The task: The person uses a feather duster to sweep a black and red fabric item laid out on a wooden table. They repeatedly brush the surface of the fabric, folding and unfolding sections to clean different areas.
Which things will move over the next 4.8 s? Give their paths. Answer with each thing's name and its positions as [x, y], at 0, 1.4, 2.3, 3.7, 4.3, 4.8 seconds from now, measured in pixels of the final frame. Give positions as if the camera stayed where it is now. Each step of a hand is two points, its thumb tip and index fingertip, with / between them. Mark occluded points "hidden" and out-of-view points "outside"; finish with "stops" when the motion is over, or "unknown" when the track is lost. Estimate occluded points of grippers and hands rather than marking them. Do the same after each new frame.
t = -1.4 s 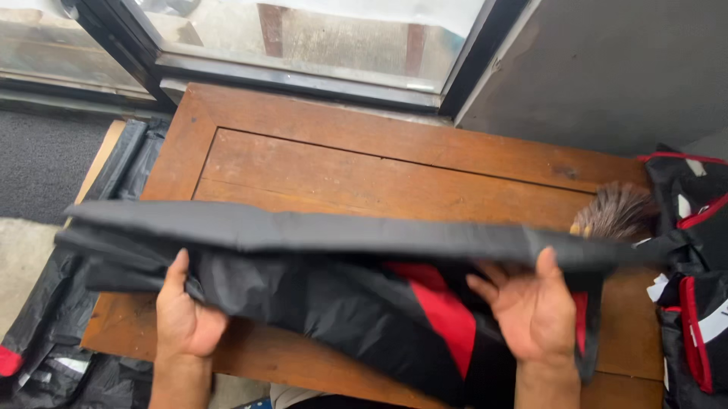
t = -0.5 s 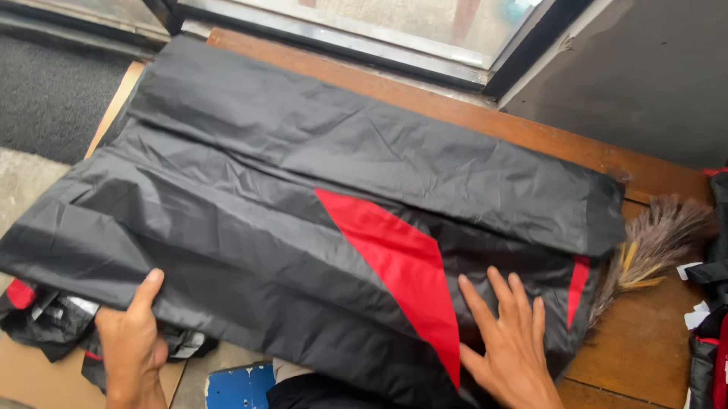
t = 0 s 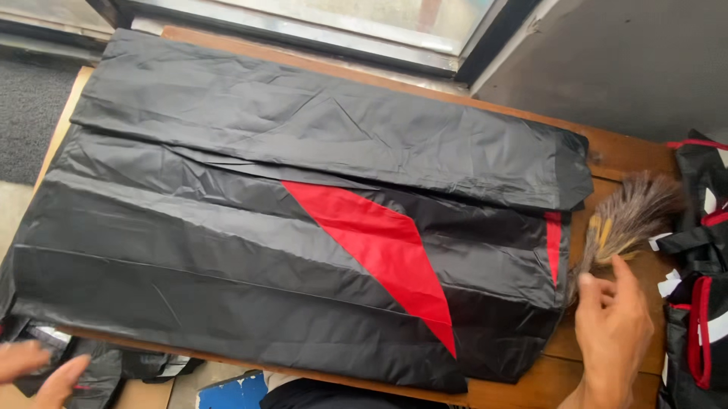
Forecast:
feather duster: [620, 227] [538, 228] [590, 198] [391, 140] [275, 59] [454, 202]
right hand: [586, 281]/[608, 253] [563, 307]/[574, 290] [563, 268]/[577, 237] [446, 196]/[434, 169] [347, 147]/[336, 105] [453, 293]/[466, 258]

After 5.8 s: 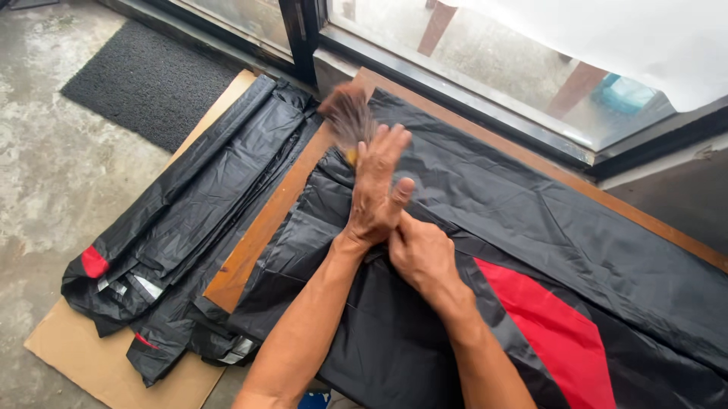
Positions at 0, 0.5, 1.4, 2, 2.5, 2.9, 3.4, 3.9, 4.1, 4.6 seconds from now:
feather duster: [353, 131] [414, 157] [586, 274] [598, 303] [613, 297] outside outside outside [559, 243] [397, 153]
left hand: [414, 186]/[413, 136] [449, 211]/[449, 156] [504, 252]/[519, 221] [537, 295]/[558, 261] [539, 295]/[559, 261] [539, 293]/[555, 259] [541, 292]/[555, 258] [547, 287]/[546, 239] [546, 265]/[546, 218] [470, 193]/[475, 146]
right hand: [398, 234]/[398, 224] [433, 253]/[427, 227] [600, 371]/[607, 334] outside/[644, 374] [652, 403]/[657, 368] outside outside outside [547, 327]/[556, 300] [446, 241]/[446, 243]

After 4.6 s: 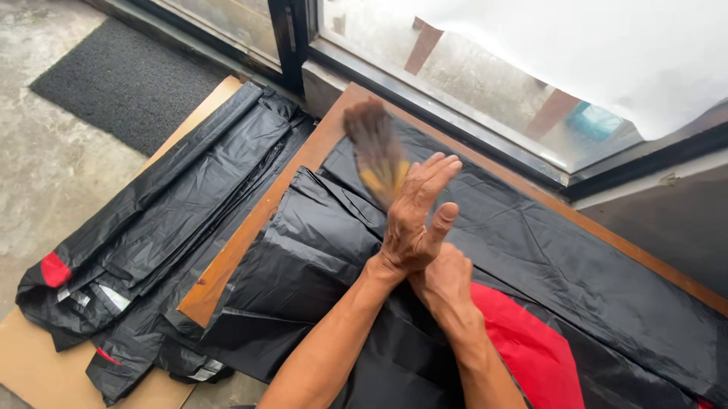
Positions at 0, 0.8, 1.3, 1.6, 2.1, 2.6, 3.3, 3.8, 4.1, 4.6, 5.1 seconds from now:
feather duster: [381, 165] [422, 144] [500, 209] outside [719, 388] outside outside [583, 346] [421, 231] [505, 281] [668, 400]
left hand: [452, 208]/[457, 162] [437, 197]/[445, 159] [519, 296]/[543, 252] [504, 293]/[518, 254] [506, 294]/[521, 258] [522, 298]/[505, 289] [517, 295]/[517, 252] [523, 304]/[507, 255] [515, 292]/[506, 254] [499, 268]/[489, 243] [499, 257]/[489, 246]
right hand: [427, 253]/[427, 255] [401, 265]/[416, 242] [511, 329]/[510, 294] outside outside outside outside outside/[607, 389] [482, 292]/[475, 270] [521, 301]/[514, 283] outside

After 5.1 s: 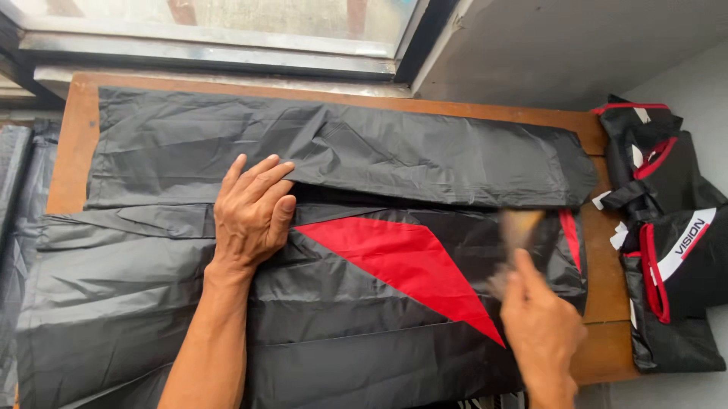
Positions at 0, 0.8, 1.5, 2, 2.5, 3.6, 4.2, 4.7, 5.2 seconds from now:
black and red fabric garment: [313, 239] [329, 234] [320, 241] [320, 241] [320, 241] [320, 241] [320, 241] [332, 252] [351, 243]
feather duster: [518, 233] [581, 225] [648, 217] [551, 186] [565, 179] [193, 133] [584, 288] [433, 262] [491, 240]
left hand: [290, 199]/[294, 188] [264, 193]/[269, 181] [333, 204]/[324, 184] [368, 237]/[371, 201] [366, 235]/[365, 201] [352, 226]/[350, 211] [357, 219]/[351, 205] [344, 309]/[339, 261] [290, 326]/[270, 266]
right hand: [514, 281]/[520, 255] [282, 231]/[282, 222] [613, 309]/[626, 287] [557, 255]/[558, 232] [562, 255]/[567, 232] [299, 184]/[277, 166] [574, 371]/[584, 364] [461, 344]/[487, 350] [494, 323]/[518, 330]

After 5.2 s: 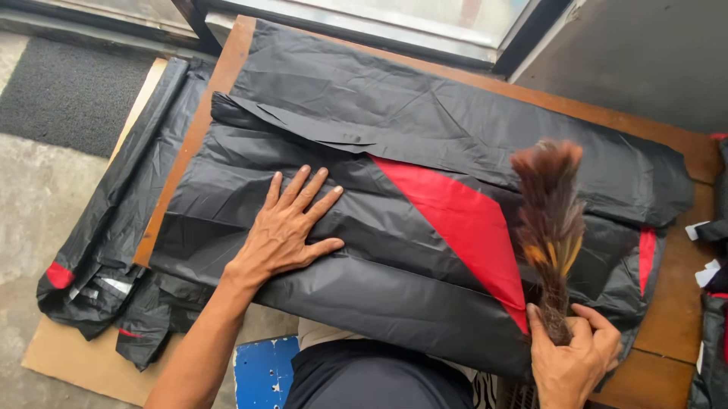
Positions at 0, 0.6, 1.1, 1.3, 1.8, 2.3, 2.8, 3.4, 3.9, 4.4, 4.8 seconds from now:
black and red fabric garment: [409, 204] [424, 198] [424, 198] [424, 198] [424, 198] [431, 197] [432, 201] [440, 198] [426, 192] stops
feather duster: [551, 233] [522, 236] [339, 219] [292, 211] [503, 275] [596, 242] [671, 246] [595, 192] [445, 226] [455, 280] [400, 313]
left hand: [344, 243]/[341, 187] [326, 229]/[301, 180] [298, 223]/[271, 178] [288, 240]/[279, 197] [310, 231]/[291, 183] [415, 167]/[421, 133] [424, 151]/[407, 145] [397, 132]/[404, 97] [398, 168]/[417, 126] [415, 164]/[417, 125] [446, 201]/[457, 171]
right hand: [532, 314]/[556, 327] [517, 345]/[535, 322] [374, 320]/[370, 280] [329, 303]/[315, 261] [506, 373]/[508, 339] [561, 333]/[588, 323] [598, 336]/[611, 337] [563, 287]/[580, 291] [491, 301]/[486, 279] [519, 359]/[516, 336] [464, 377]/[460, 355]

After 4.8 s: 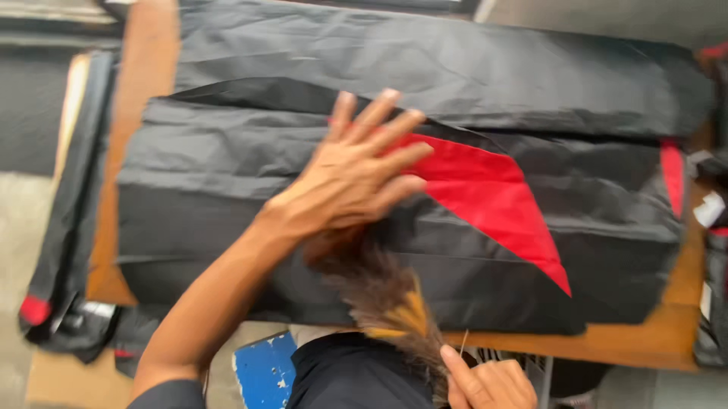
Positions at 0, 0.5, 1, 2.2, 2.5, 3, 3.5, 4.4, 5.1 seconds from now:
black and red fabric garment: [398, 170] [398, 170] [398, 170] [398, 170] [398, 170] [398, 170] [398, 170] [404, 177] [407, 186]
feather duster: [387, 307] [215, 221] [432, 244] [633, 181] [607, 176] [600, 154] [612, 204] [636, 167] [699, 221]
left hand: [417, 183]/[426, 146] [413, 216]/[436, 162] [403, 182]/[414, 140] [411, 185]/[423, 138] [411, 184]/[421, 138] [410, 183]/[420, 137] [405, 179]/[416, 132] [268, 156]/[218, 84] [173, 156]/[129, 83]
right hand: [461, 365]/[453, 344] [302, 298]/[290, 296] [480, 318]/[475, 291] [624, 252]/[627, 228] [605, 238]/[603, 215] [598, 223]/[593, 198] [628, 282]/[633, 258] [581, 271]/[609, 277] [651, 276]/[666, 275]

